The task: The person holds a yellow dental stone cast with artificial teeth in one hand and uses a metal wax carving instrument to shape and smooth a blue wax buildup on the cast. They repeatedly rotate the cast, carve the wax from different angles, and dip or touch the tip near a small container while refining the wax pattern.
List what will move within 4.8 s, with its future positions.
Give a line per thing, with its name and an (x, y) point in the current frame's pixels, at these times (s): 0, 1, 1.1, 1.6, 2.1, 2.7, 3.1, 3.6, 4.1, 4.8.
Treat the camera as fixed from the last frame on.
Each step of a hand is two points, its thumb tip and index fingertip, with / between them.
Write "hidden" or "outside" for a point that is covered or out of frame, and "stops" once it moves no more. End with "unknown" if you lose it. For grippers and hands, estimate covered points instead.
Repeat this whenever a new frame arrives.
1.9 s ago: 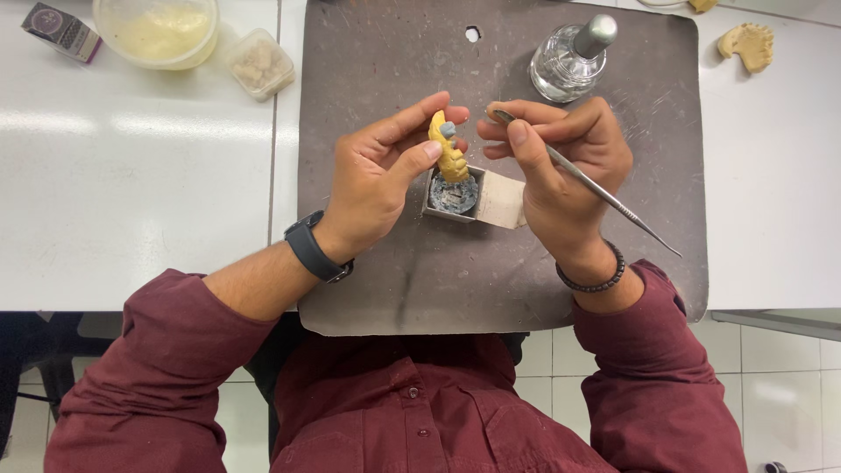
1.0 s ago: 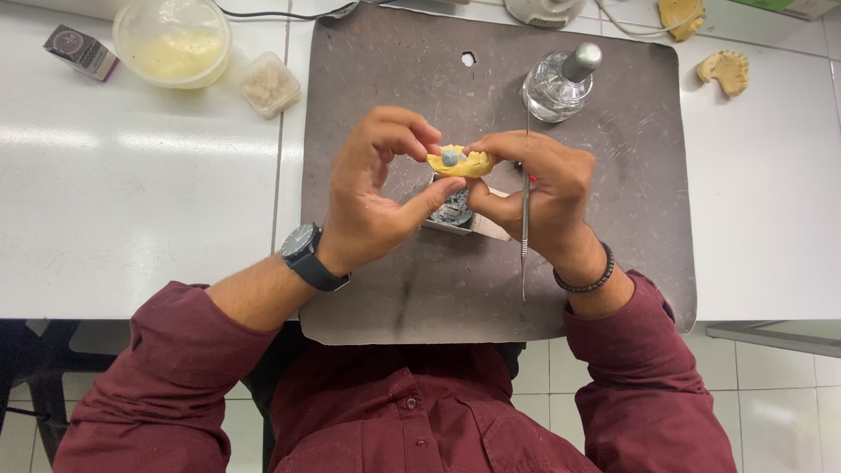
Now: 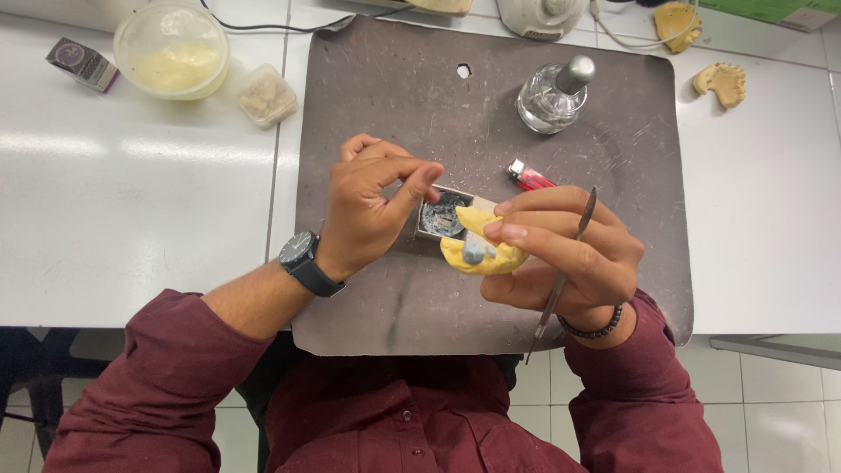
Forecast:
yellow dental cast with blue wax: (484, 247) outside outside outside outside (442, 8) (440, 4) (442, 7) (449, 12) outside
metal wax carving instrument: (561, 276) outside outside outside outside outside outside outside outside outside
left hand: (441, 175)/(441, 179) outside outside outside outside outside outside outside outside/(504, 2) outside
right hand: (464, 272)/(511, 226) outside outside outside outside outside outside outside outside outside

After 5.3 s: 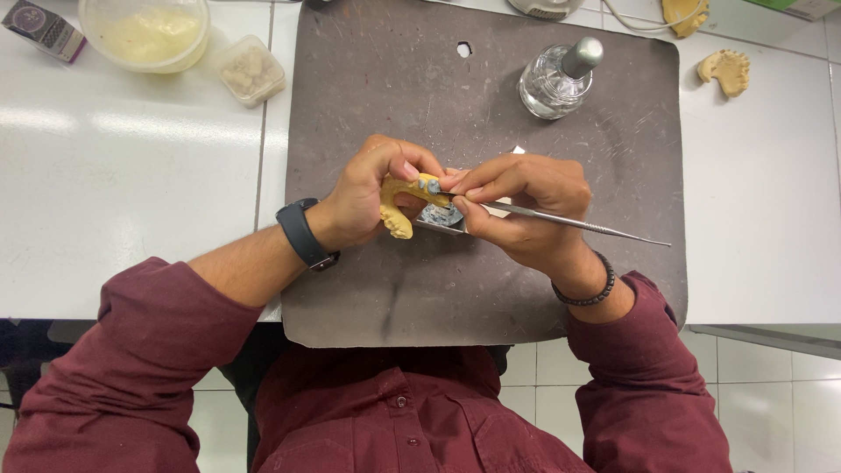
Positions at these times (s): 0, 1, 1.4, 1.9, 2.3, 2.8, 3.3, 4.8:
yellow dental cast with blue wax: (405, 198) (393, 185) (396, 186) (408, 162) (468, 127) (455, 142) (459, 151) (418, 157)
metal wax carving instrument: (556, 218) (548, 207) (551, 204) (574, 185) (612, 174) (563, 200) (574, 197) (568, 216)
left hand: (405, 167)/(444, 189) (392, 148)/(436, 173) (394, 149)/(435, 172) (403, 139)/(451, 139) (452, 149)/(459, 93) (457, 170)/(454, 128) (460, 176)/(462, 137) (428, 123)/(461, 116)
right hand: (458, 198)/(476, 196) (447, 184)/(465, 180) (449, 181)/(467, 177) (486, 151)/(505, 151) (533, 119)/(557, 121) (479, 153)/(500, 153) (487, 154)/(508, 154) (465, 156)/(465, 127)

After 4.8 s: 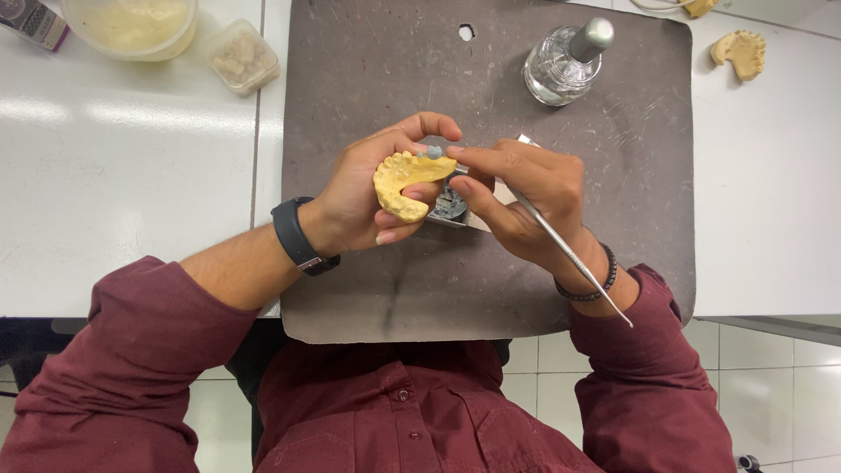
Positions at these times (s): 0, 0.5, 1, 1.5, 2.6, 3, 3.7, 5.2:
yellow dental cast with blue wax: (407, 177) (416, 182) (413, 204) (415, 166) (411, 134) (410, 154) (407, 152) (418, 168)
metal wax carving instrument: (562, 244) (554, 231) (558, 251) (550, 243) (575, 184) (583, 182) (571, 187) (586, 202)
left hand: (417, 142)/(453, 135) (418, 144)/(471, 145) (427, 159)/(471, 170) (398, 107)/(476, 153) (435, 160)/(429, 94) (459, 188)/(425, 134) (460, 187)/(422, 133) (477, 201)/(442, 147)
right hand: (456, 179)/(455, 150) (459, 171)/(462, 149) (455, 198)/(464, 176) (454, 174)/(468, 161) (501, 141)/(501, 146) (477, 153)/(491, 140) (480, 155)/(503, 160) (490, 166)/(516, 169)

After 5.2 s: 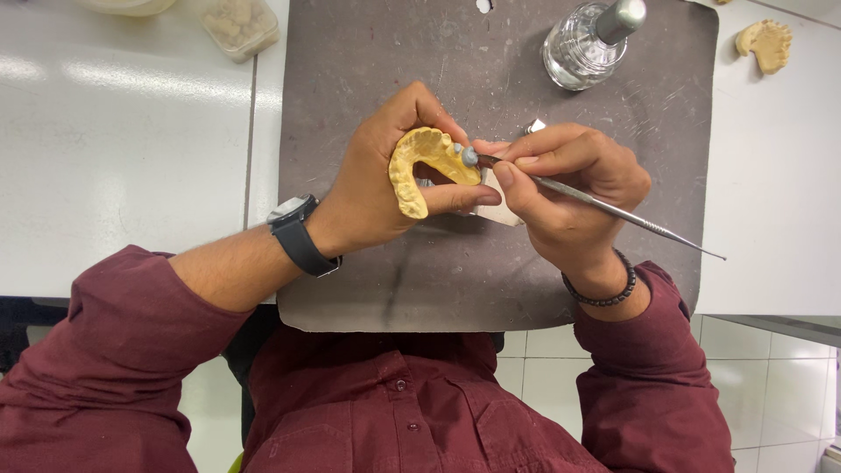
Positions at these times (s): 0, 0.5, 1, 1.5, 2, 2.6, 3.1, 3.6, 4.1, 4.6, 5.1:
yellow dental cast with blue wax: (428, 160) (427, 161) (427, 160) (431, 161) (431, 163) (432, 164) (428, 144) (430, 161) (437, 133) (443, 138) (464, 151)
metal wax carving instrument: (601, 205) (599, 214) (597, 214) (603, 211) (603, 210) (604, 210) (624, 176) (594, 175) (583, 198) (563, 207) (541, 200)
left hand: (487, 198)/(454, 139) (487, 193)/(453, 143) (485, 190)/(454, 143) (489, 191)/(459, 146) (486, 192)/(455, 147) (485, 193)/(457, 149) (483, 181)/(460, 113) (488, 186)/(443, 145) (463, 140)/(447, 98) (483, 175)/(470, 106) (474, 164)/(480, 125)
right hand: (503, 162)/(530, 166) (497, 168)/(524, 176) (498, 169)/(523, 177) (501, 170)/(527, 177) (500, 168)/(526, 177) (501, 172)/(525, 180) (538, 135)/(556, 144) (507, 151)/(525, 154) (499, 148)/(510, 116) (485, 158)/(508, 145) (487, 154)/(501, 149)

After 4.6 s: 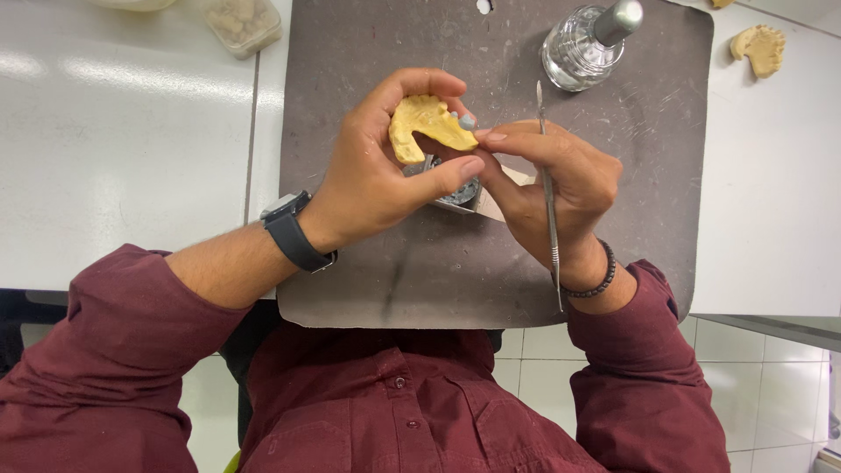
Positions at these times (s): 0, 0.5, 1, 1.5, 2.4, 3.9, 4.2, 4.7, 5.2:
yellow dental cast with blue wax: (428, 126) (450, 142) (432, 142) (419, 149) (431, 174) (437, 176) stops
metal wax carving instrument: (549, 197) (528, 190) (560, 189) (576, 187) (581, 242) (586, 246) (589, 240) stops
left hand: (468, 164)/(456, 94) (461, 155)/(465, 113) (461, 160)/(444, 113) (476, 189)/(449, 127) (481, 211)/(462, 155) (487, 209)/(468, 158) stops
right hand: (472, 148)/(494, 134) (474, 145)/(487, 138) (520, 146)/(508, 120) (500, 159)/(505, 138) (494, 196)/(520, 197) (499, 197)/(524, 201) (504, 190)/(529, 195) (501, 193)/(526, 197) (507, 189)/(533, 193)

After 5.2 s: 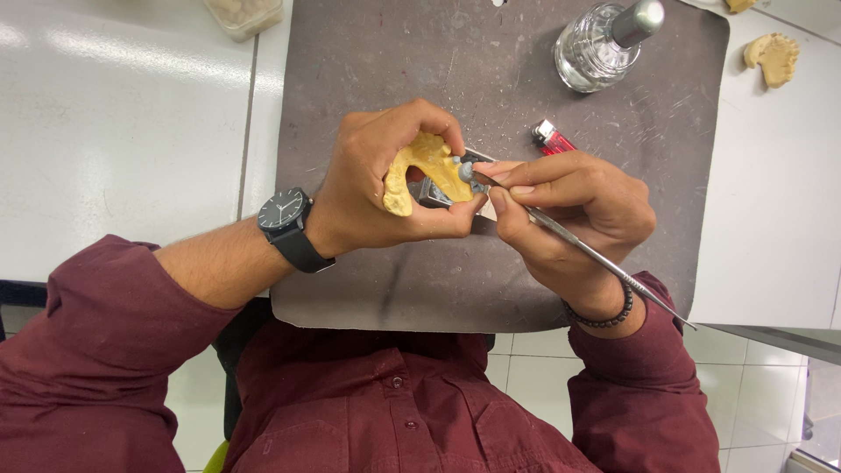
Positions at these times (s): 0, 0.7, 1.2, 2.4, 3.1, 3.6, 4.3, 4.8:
yellow dental cast with blue wax: (424, 167) (425, 165) (424, 164) (429, 170) (427, 176) (427, 180) stops
metal wax carving instrument: (582, 247) (582, 245) (580, 245) (584, 212) (585, 219) (584, 226) (582, 234) (582, 233)
right hand: (495, 187)/(523, 193) (491, 189)/(517, 195) (492, 188)/(518, 194) (493, 170)/(518, 174) (503, 177)/(525, 178) (500, 181)/(526, 183) (500, 186)/(525, 189) (502, 187)/(525, 190)

